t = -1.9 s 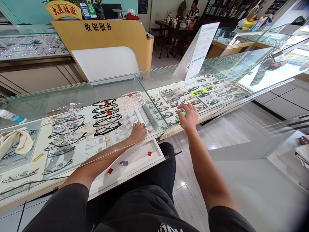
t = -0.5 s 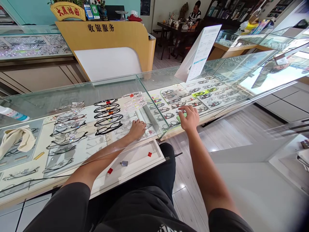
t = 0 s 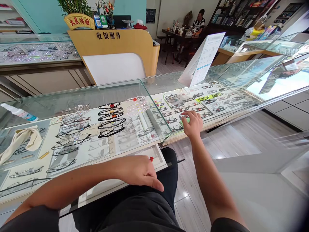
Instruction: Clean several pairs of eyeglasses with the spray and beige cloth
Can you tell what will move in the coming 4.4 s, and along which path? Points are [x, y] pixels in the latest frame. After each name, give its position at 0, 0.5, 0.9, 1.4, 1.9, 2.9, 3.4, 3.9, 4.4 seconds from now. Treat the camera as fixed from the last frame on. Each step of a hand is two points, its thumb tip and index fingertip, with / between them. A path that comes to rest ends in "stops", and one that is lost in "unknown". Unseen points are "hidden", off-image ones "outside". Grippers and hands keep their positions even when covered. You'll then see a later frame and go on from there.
bunch of clear pink eyeglasses: [138, 107] [140, 104] [141, 104] [155, 165] [135, 134] [141, 122] stops
left hand: [167, 189]/[140, 175] [139, 111]/[136, 109] [141, 109]/[139, 109] [159, 167]/[152, 167] [141, 140]/[140, 141] [143, 125]/[142, 125] [140, 118]/[141, 118] [139, 120]/[141, 121] [143, 118]/[144, 120]

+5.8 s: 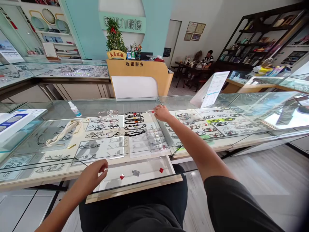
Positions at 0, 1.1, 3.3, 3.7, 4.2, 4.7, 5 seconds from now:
clear eyeglasses with red tag: [153, 111] [142, 147] [141, 138] [152, 126] stops
left hand: [108, 172]/[106, 171] [112, 171]/[111, 171] [111, 167]/[110, 163] stops
right hand: [155, 114]/[152, 113] [134, 161]/[137, 149] [134, 142]/[134, 140] [156, 140]/[156, 138] [155, 139]/[155, 138] [160, 141]/[159, 141] [159, 141]/[158, 142]

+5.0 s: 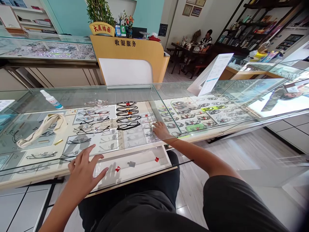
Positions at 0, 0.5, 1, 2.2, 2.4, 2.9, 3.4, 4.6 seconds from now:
bunch of black eyeglasses: [128, 122] [128, 122] [127, 124] [132, 156] [139, 165] [136, 142] [135, 141] [135, 139]
right hand: [155, 131]/[153, 132] [153, 142]/[153, 144] [130, 127]/[129, 126] [133, 155]/[134, 158] [142, 166]/[143, 167] [137, 143]/[137, 146] [135, 145]/[135, 145] [134, 140]/[134, 139]

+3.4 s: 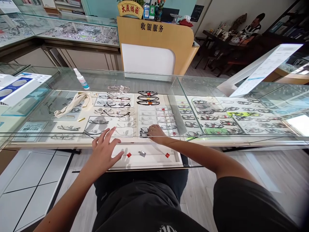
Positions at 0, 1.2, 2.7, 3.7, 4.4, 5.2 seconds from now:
bunch of black eyeglasses with orange tags: [148, 101] [148, 101] [148, 101] [146, 100] [148, 154] [148, 115]
right hand: [149, 136]/[148, 136] [149, 131]/[148, 130] [147, 132]/[147, 130] [145, 101]/[149, 100] [153, 155]/[153, 155] [149, 117]/[147, 119]

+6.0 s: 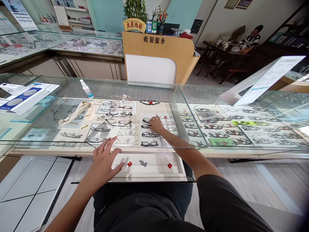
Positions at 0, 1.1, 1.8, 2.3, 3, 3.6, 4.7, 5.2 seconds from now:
black eyeglasses with red tag: [150, 102] [150, 102] [150, 102] [150, 102] [150, 102] [150, 102] [149, 103] [139, 160]
right hand: [149, 126]/[148, 125] [149, 125]/[149, 125] [148, 124]/[148, 123] [148, 124]/[148, 123] [148, 124]/[148, 123] [133, 140]/[133, 141] [149, 107]/[148, 105] [143, 171]/[141, 167]

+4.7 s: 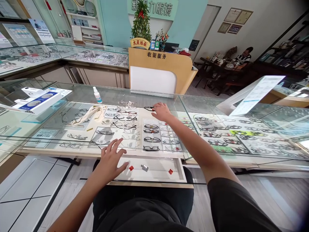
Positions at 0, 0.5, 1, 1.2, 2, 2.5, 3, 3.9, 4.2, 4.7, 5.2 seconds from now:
black eyeglasses with red tag: [152, 109] [147, 157] [148, 133] [150, 123] stops
bunch of thin-rimmed eyeglasses: [124, 122] [124, 122] [124, 122] [124, 122] [124, 122] [124, 122] [124, 122] [126, 127] [129, 153] [136, 162] [132, 151]
left hand: [125, 159]/[124, 155] [125, 158]/[125, 155] [126, 159]/[124, 156] [126, 158]/[125, 155] [125, 157]/[124, 155] [126, 157]/[125, 155] [123, 128]/[122, 126] [123, 129]/[121, 130] [124, 155]/[123, 157] [131, 161]/[128, 166] [128, 151]/[127, 153]
right hand: [152, 113]/[152, 111] [149, 166]/[146, 164] [142, 144]/[147, 134] [145, 130]/[149, 123] [149, 124]/[148, 123] [129, 140]/[133, 143] [124, 172]/[132, 176] [174, 135]/[174, 136] stops

